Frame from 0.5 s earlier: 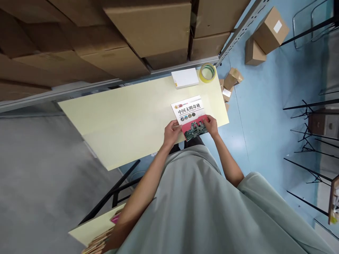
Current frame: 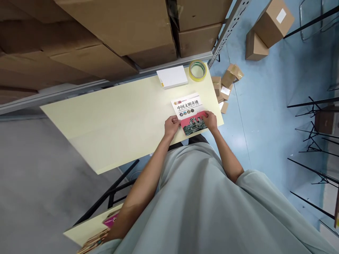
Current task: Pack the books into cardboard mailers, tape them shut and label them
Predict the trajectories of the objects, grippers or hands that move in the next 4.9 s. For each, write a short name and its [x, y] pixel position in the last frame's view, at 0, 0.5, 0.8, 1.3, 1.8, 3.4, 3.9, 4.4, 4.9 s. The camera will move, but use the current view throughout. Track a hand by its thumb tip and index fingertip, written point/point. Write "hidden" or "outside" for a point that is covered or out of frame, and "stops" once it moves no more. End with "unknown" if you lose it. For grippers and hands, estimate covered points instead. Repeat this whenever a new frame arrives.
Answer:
pink and white book: [190, 114] [186, 115] [188, 115] [189, 115] [189, 114] [162, 124] [170, 123] [187, 119] [179, 121]
translucent white foam wrap sheet: [132, 127] [131, 133] [133, 135] [133, 136] [134, 136] [129, 138] [131, 140] [138, 138] [132, 141]
right hand: [202, 115]/[201, 114] [200, 117]/[198, 115] [201, 117]/[200, 115] [202, 113]/[204, 111] [201, 111]/[203, 111] [173, 121]/[176, 119] [180, 122]/[183, 123] [199, 117]/[201, 119] [182, 127]/[182, 125]

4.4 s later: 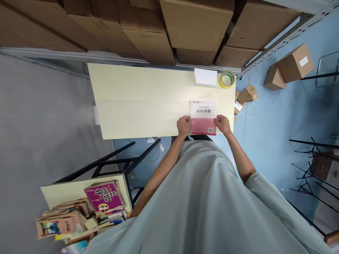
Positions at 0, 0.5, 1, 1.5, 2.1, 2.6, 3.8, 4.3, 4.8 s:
pink and white book: [203, 117] [196, 117] [176, 116] [177, 116] [186, 117] [208, 118] [180, 117] [199, 118] [193, 118]
translucent white foam wrap sheet: [156, 119] [152, 119] [148, 118] [150, 118] [155, 118] [165, 119] [158, 119] [167, 120] [167, 119]
left hand: [189, 120]/[192, 118] [189, 121]/[192, 119] [166, 116]/[168, 120] [165, 119]/[164, 117] [173, 123]/[174, 118] [195, 124]/[197, 118] [167, 121]/[168, 118] [185, 122]/[186, 119] [187, 117]/[187, 115]
right hand: [215, 118]/[216, 121] [200, 121]/[200, 119] [181, 121]/[182, 118] [188, 119]/[189, 118] [195, 120]/[199, 122] [217, 122]/[219, 123] [190, 118]/[193, 118] [208, 119]/[208, 119] [190, 123]/[193, 121]

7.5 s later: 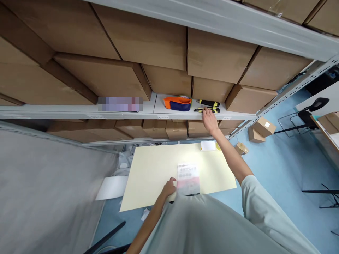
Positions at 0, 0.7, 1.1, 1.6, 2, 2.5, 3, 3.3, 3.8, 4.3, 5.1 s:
yellow and black utility knife: [208, 110] [190, 170] [182, 179] [180, 176] [176, 172] [174, 173] [174, 174] [175, 176] [175, 180] [175, 186] [176, 199]
left hand: [174, 190]/[175, 181] [177, 187]/[176, 182] [176, 185]/[176, 184] [173, 168]/[172, 177] stops
right hand: [203, 117]/[201, 111] [187, 170]/[188, 167] [179, 180]/[181, 177] [177, 178]/[179, 176] [173, 173]/[177, 171] [174, 175]/[175, 172] [175, 176]/[175, 172] [176, 178]/[175, 174] [176, 183]/[176, 178] [175, 188]/[176, 184] [176, 202]/[176, 196]

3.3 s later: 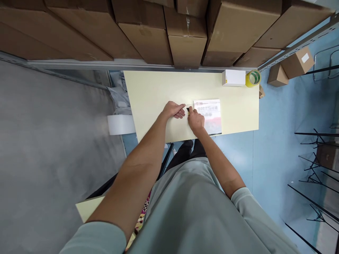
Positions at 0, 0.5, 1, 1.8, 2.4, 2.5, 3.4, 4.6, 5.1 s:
yellow and black utility knife: [189, 113] [190, 117] [191, 124] [193, 135] [193, 141] [194, 141] [233, 65] outside outside
left hand: [187, 106]/[184, 113] [188, 106]/[184, 112] [187, 106]/[184, 112] [187, 106]/[184, 111] [187, 106]/[184, 111] [186, 106]/[184, 112] [189, 102]/[181, 109] [185, 105]/[183, 105] [185, 119]/[184, 116]
right hand: [191, 115]/[189, 111] [192, 120]/[190, 116] [192, 125]/[191, 122] [194, 138]/[193, 133] [195, 143]/[194, 138] [195, 143]/[194, 138] [231, 64]/[232, 55] [215, 119]/[220, 117] [214, 119]/[219, 118]

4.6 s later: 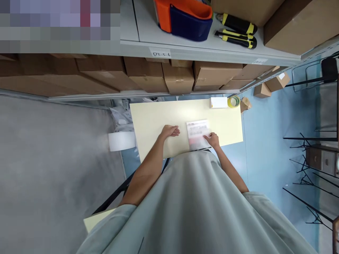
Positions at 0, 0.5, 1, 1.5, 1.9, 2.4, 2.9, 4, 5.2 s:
pink and white book: [199, 135] [199, 135] [207, 135] [214, 132] [218, 131] [209, 137] [206, 143] [202, 144] [202, 144]
translucent white foam wrap sheet: [197, 135] [197, 135] [204, 135] [211, 131] [213, 128] [205, 134] [204, 139] [200, 141] [200, 141]
left hand: [179, 126]/[177, 126] [179, 139]/[178, 135] [183, 145]/[180, 138] unknown
right hand: [204, 136]/[209, 134] [204, 136]/[209, 134] [210, 136]/[215, 136] [218, 132]/[218, 129] [225, 132]/[222, 125] [217, 135]/[216, 130] [215, 140]/[213, 133] [212, 141]/[209, 134] [206, 135]/[208, 137]

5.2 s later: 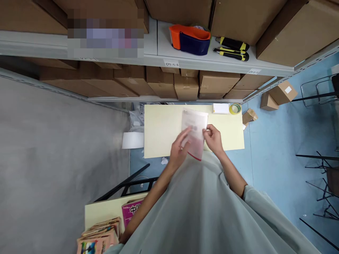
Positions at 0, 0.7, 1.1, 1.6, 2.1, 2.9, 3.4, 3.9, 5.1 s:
pink and white book: [194, 134] [195, 134] [196, 137] [194, 130] [198, 138] [177, 138] [154, 129] [147, 116] [124, 173]
translucent white foam wrap sheet: [194, 134] [195, 134] [196, 137] [194, 130] [198, 138] [177, 138] [154, 129] [147, 116] [124, 173]
left hand: [192, 139]/[190, 128] [183, 136]/[185, 133] [187, 137]/[186, 133] [196, 141]/[194, 135] unknown
right hand: [200, 128]/[203, 132] [208, 127]/[207, 125] [206, 127]/[205, 124] [186, 144]/[192, 133] [209, 135]/[204, 130] [190, 133]/[188, 131] [169, 128]/[171, 128] unknown

